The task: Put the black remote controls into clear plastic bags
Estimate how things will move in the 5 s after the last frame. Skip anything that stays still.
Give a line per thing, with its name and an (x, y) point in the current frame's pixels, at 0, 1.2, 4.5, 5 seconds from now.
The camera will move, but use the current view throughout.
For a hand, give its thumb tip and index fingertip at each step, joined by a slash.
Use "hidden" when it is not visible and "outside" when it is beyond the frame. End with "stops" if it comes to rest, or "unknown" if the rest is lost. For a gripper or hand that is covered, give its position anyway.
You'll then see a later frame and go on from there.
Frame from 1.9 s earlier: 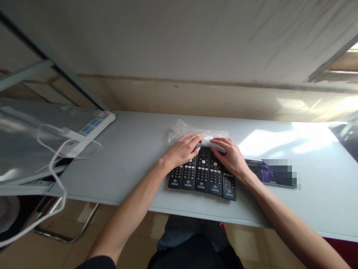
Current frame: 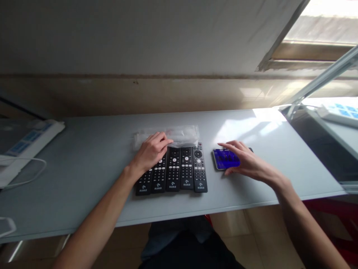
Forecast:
smartphone with purple screen: (234, 158) (250, 183) stops
left hand: (166, 145)/(174, 144) (166, 145)/(173, 143) (150, 139)/(164, 127) (150, 140)/(166, 128)
right hand: (223, 169)/(217, 144) (197, 150)/(191, 133) unknown

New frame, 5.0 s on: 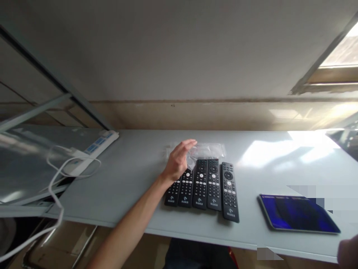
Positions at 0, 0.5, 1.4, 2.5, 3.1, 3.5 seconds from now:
clear plastic bag: (195, 155) (196, 153) (195, 150) (194, 147) (179, 154) (177, 155)
left hand: (182, 152)/(198, 142) (184, 152)/(198, 141) (193, 155)/(195, 136) (169, 144)/(180, 132) (189, 149)/(192, 150) (191, 150)/(191, 153)

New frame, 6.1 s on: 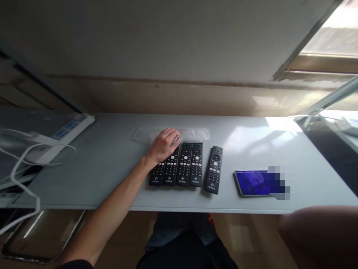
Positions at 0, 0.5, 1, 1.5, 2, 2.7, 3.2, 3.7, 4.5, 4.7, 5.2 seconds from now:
black remote control: (214, 169) (214, 169) (214, 169) (216, 168) (221, 157) (186, 138) (190, 130) (167, 134) (166, 133) (152, 138) (145, 139)
clear plastic bag: (157, 137) (157, 136) (157, 137) (158, 136) (156, 135) (143, 140) (145, 140) (141, 139) (141, 143) (141, 142) (142, 140)
left hand: (179, 139)/(179, 141) (179, 139)/(179, 142) (179, 140)/(180, 142) (180, 144)/(182, 140) (178, 141)/(181, 139) (168, 133)/(168, 132) (171, 137)/(173, 134) (168, 132)/(168, 133) (166, 132)/(166, 134) (166, 131)/(164, 135) (164, 131)/(162, 136)

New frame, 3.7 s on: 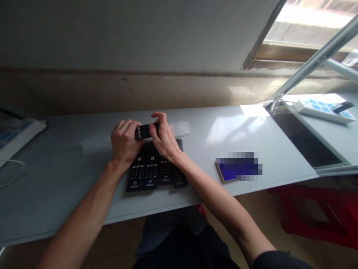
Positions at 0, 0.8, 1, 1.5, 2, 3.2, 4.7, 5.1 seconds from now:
black remote control: (142, 132) (140, 131) (122, 139) (113, 141) (115, 143) (136, 131) (134, 134) (134, 134)
clear plastic bag: (110, 142) (110, 146) (111, 145) (109, 142) (114, 143) (141, 128) stops
left hand: (143, 130)/(144, 131) (142, 130)/(142, 132) (141, 130)/(140, 134) (138, 130)/(137, 135) (143, 130)/(142, 137) (136, 133)/(141, 129) stops
right hand: (152, 124)/(151, 118) (158, 116)/(162, 124) (148, 124)/(148, 130) (142, 129)/(147, 143) (138, 137)/(143, 144) unknown

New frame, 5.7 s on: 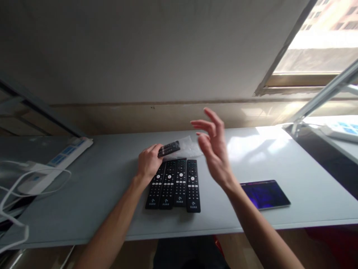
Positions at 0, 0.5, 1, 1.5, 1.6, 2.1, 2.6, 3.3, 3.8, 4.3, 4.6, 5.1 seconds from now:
black remote control: (159, 152) (161, 152) (157, 150) (119, 168) (117, 170) (115, 176) stops
clear plastic bag: (167, 149) (168, 151) (164, 144) (123, 161) (121, 164) (116, 175) stops
clear plastic bag: hidden hidden hidden (181, 151) (181, 151) (181, 151) (188, 150) (171, 152) (169, 155) (172, 153) (184, 148) (143, 148)
left hand: (159, 153)/(164, 150) (162, 152)/(165, 151) (159, 150)/(161, 137) (131, 162)/(124, 152) (128, 164)/(122, 155) (171, 147)/(170, 146) (182, 155)/(181, 138) (176, 151)/(177, 148) (173, 151)/(176, 155) (175, 151)/(175, 153) (168, 146)/(172, 140) (164, 141)/(168, 142)

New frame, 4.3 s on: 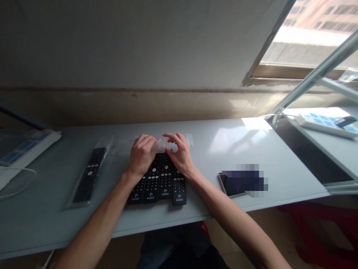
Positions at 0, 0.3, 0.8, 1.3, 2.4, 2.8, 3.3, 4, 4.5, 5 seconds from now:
clear plastic bag: (151, 146) (164, 139) (111, 140) (115, 158) (135, 140) (136, 135) (135, 131) (143, 134) (148, 133) (152, 134)
left hand: (159, 144)/(159, 146) (151, 139)/(156, 133) (145, 132)/(151, 134) (156, 138)/(156, 136) (126, 125)/(133, 130) (128, 126)/(136, 134) (120, 124)/(140, 130) (130, 127)/(129, 132) (142, 136)/(123, 120) (150, 141)/(154, 126)
right hand: (168, 147)/(162, 141) (179, 135)/(177, 130) (155, 149)/(158, 140) (163, 143)/(167, 144) (170, 143)/(168, 137) (169, 139)/(171, 140) (165, 144)/(171, 135) (176, 139)/(178, 137) (183, 136)/(180, 138) (174, 146)/(165, 147)

